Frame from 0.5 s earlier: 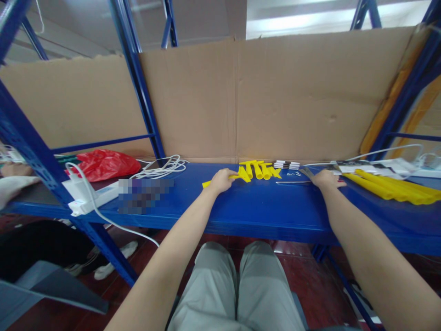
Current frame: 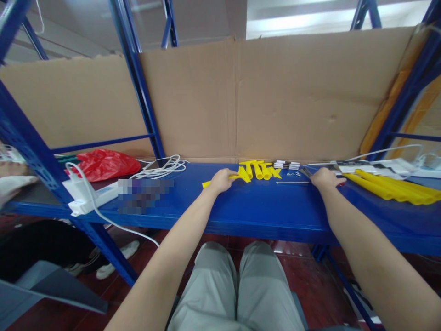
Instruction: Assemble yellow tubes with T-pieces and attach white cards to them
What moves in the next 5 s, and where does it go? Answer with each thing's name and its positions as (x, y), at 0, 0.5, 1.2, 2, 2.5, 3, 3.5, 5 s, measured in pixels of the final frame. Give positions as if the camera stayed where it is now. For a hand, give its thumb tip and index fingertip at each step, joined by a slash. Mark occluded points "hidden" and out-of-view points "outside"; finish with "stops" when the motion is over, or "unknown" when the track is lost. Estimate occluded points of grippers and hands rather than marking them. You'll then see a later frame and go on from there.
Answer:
flat metal blade: (306, 171) (292, 167) (268, 159) (254, 172) (257, 170) (252, 170) (255, 171) (264, 172)

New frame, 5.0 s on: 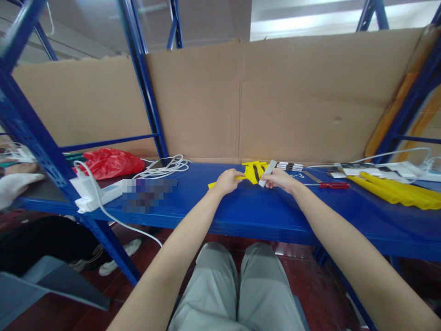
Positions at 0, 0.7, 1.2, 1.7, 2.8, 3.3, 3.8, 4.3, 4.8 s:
yellow T-shaped tube handle: (239, 179) (238, 179) (239, 180) (240, 179) (241, 179) (220, 186) stops
flat metal blade: (267, 173) (268, 173) (260, 171) (258, 174) (257, 173) (256, 173) (257, 174) (261, 180) (261, 180)
left hand: (241, 179)/(244, 176) (240, 180)/(244, 176) (241, 181)/(244, 177) (242, 178)/(246, 175) (244, 179)/(251, 171) (243, 180)/(257, 175) (242, 182)/(257, 176) (246, 185)/(261, 180) (246, 185)/(261, 180)
right hand: (261, 181)/(261, 179) (266, 172)/(266, 167) (260, 172)/(260, 166) (259, 174)/(252, 168) (257, 178)/(253, 167) (256, 181)/(256, 178) (254, 182)/(258, 187) (257, 172)/(262, 177) (259, 172)/(262, 178)

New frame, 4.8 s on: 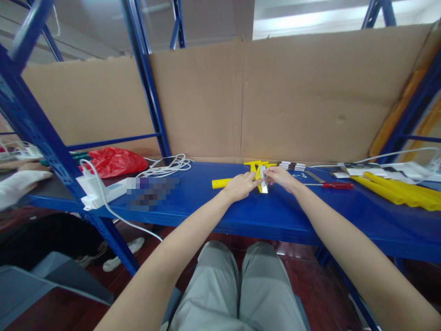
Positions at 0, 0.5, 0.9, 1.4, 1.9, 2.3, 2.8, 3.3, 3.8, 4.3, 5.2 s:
small yellow clamp plate: hidden hidden (278, 173) (280, 172) (279, 173) (282, 172) (286, 165) (277, 172) (266, 170) (259, 180) (259, 181)
left hand: (247, 184)/(263, 180) (248, 183)/(264, 177) (248, 183)/(261, 177) (251, 183)/(260, 178) (252, 184)/(260, 181) (252, 184)/(259, 181) (252, 183)/(258, 180) (252, 183)/(258, 179) (252, 183)/(256, 171) (251, 183)/(255, 170) (251, 182)/(256, 177)
right hand: (261, 172)/(263, 177) (261, 170)/(265, 177) (284, 173)/(279, 174) (280, 176)/(282, 177) (282, 176)/(283, 175) (287, 176)/(287, 173) (290, 161)/(288, 161) (279, 168)/(277, 167) (265, 168)/(269, 169) (259, 174)/(262, 176) (257, 177)/(264, 179)

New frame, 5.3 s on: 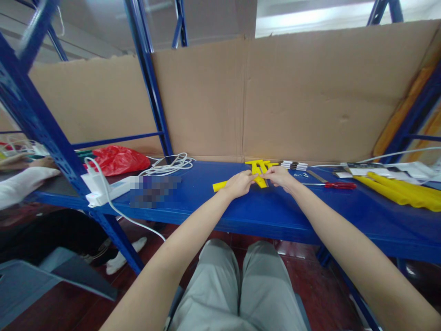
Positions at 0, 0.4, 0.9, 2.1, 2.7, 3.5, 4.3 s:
right hand: (259, 176)/(266, 177) (261, 173)/(264, 173) (261, 174)/(262, 175) (260, 179)/(259, 174) (259, 180)/(258, 176) (298, 178)/(293, 175) (294, 175)/(295, 176)

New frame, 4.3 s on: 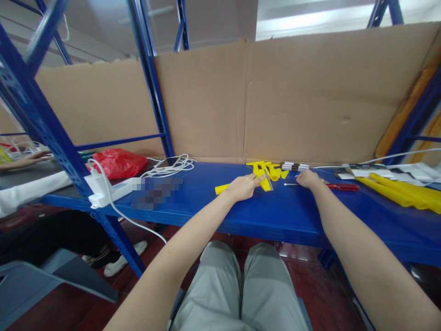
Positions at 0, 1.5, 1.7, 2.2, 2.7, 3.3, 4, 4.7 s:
flat metal blade: (269, 179) (270, 183) (271, 184) (272, 188) (273, 189) (274, 191) (274, 189) (267, 180)
small yellow clamp plate: (265, 181) (266, 185) (266, 186) (267, 189) (268, 190) (269, 191) (269, 189) (262, 182)

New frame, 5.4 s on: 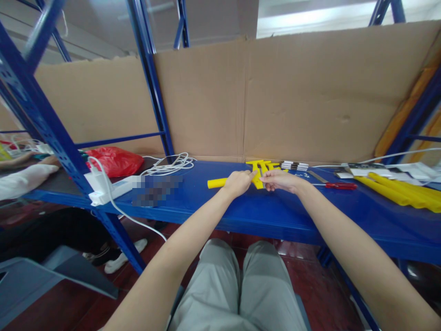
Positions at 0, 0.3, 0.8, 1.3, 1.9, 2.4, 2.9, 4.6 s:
left hand: (248, 179)/(255, 171) (247, 179)/(255, 172) (247, 179)/(254, 175) (246, 181)/(253, 177) (248, 182)/(252, 180) (248, 182)/(252, 179) (250, 183)/(254, 179) (250, 182)/(255, 178)
right hand: (255, 181)/(263, 183) (255, 181)/(261, 182) (260, 179)/(267, 182) (306, 174)/(306, 169) (305, 175)/(305, 173) unknown

